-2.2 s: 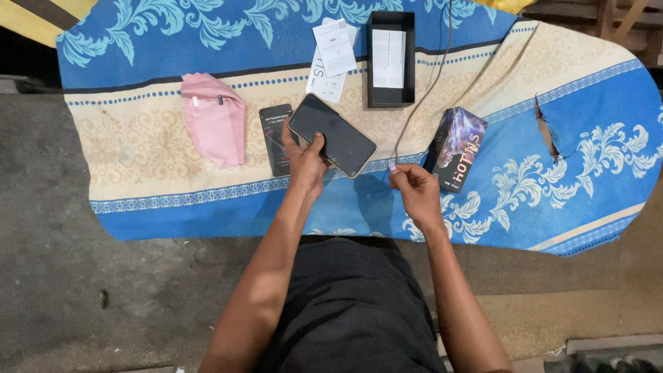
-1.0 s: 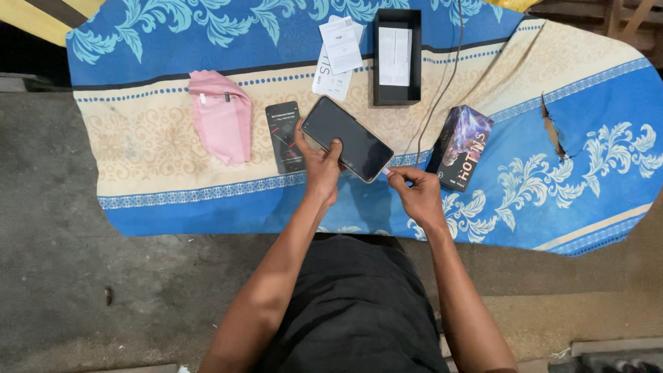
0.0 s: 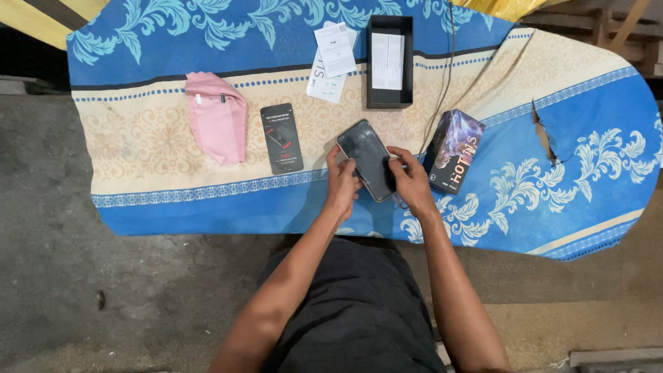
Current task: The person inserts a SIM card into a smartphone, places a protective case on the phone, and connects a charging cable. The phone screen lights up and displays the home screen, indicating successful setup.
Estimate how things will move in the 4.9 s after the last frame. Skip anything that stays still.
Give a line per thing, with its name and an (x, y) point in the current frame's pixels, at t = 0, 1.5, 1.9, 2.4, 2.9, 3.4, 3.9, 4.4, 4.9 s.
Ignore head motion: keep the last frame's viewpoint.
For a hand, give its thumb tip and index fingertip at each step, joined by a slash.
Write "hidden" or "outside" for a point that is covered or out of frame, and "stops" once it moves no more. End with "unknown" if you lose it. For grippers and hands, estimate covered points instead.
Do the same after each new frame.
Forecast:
black smartphone in a clear case: (368, 160) (351, 154) (351, 148) stops
left hand: (353, 161)/(341, 148) (336, 188)/(332, 165) (341, 191)/(335, 172) (263, 146)/(321, 154) (268, 144)/(324, 152) (269, 145)/(324, 153) (290, 145)/(297, 184) (334, 179)/(325, 157) (333, 162)/(324, 133)
right hand: (392, 161)/(388, 150) (378, 185)/(377, 167) (376, 187)/(381, 165) (446, 149)/(399, 153) (445, 151)/(398, 156) (438, 152)/(393, 158) (430, 148)/(418, 190) (379, 174)/(382, 166) (370, 161)/(369, 140)

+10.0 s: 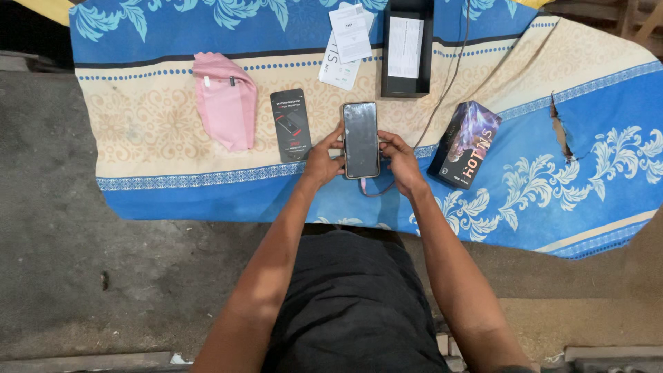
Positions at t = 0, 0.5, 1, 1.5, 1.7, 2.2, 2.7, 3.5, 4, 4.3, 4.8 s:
right hand: (385, 150)/(377, 134) (385, 150)/(377, 134) (370, 154)/(386, 133) (365, 158)/(383, 134) (369, 163)/(379, 138) (377, 179)/(373, 166) (368, 172)/(380, 150) (372, 169)/(375, 151) (373, 169)/(375, 151) (383, 148)/(377, 151) (382, 159)/(383, 143)

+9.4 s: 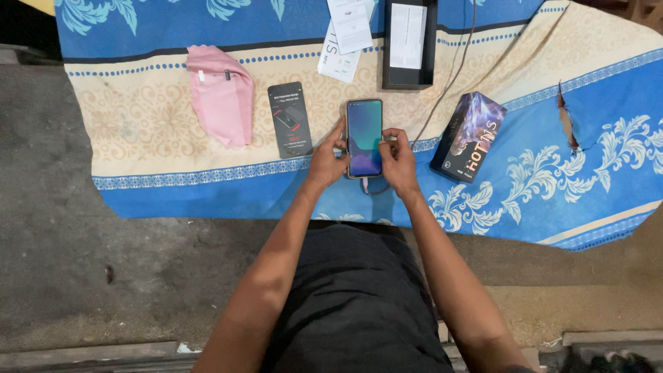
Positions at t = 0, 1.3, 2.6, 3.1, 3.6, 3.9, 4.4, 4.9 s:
black smartphone in a clear case: (365, 138) (364, 140) (364, 140) (364, 140) (366, 139) (363, 139) (352, 124) (352, 126)
left hand: (345, 159)/(342, 117) (344, 161)/(342, 128) (345, 162)/(342, 127) (346, 163)/(342, 128) (346, 160)/(343, 131) (357, 158)/(344, 135) (332, 136)/(333, 113) (333, 141)/(333, 118)
right hand: (381, 143)/(384, 135) (382, 158)/(371, 135) (364, 154)/(358, 127) (384, 154)/(383, 129) (392, 157)/(394, 134) (383, 154)/(382, 140) (372, 148)/(371, 125) (370, 150)/(360, 132)

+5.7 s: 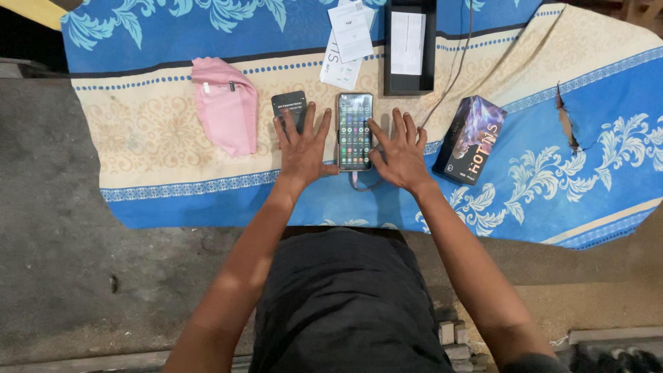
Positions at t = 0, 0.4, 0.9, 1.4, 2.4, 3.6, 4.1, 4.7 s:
left hand: (336, 174)/(327, 110) (338, 183)/(329, 116) (341, 180)/(331, 118) (340, 181)/(332, 118) (343, 180)/(332, 118) (306, 128)/(318, 163) (330, 125)/(330, 123) (325, 122)/(335, 125)
right hand: (371, 155)/(370, 122) (366, 170)/(366, 153) (367, 166)/(367, 149) (368, 176)/(371, 172) (371, 159)/(373, 128) (409, 138)/(399, 168) (363, 159)/(366, 130) (367, 164)/(370, 155)

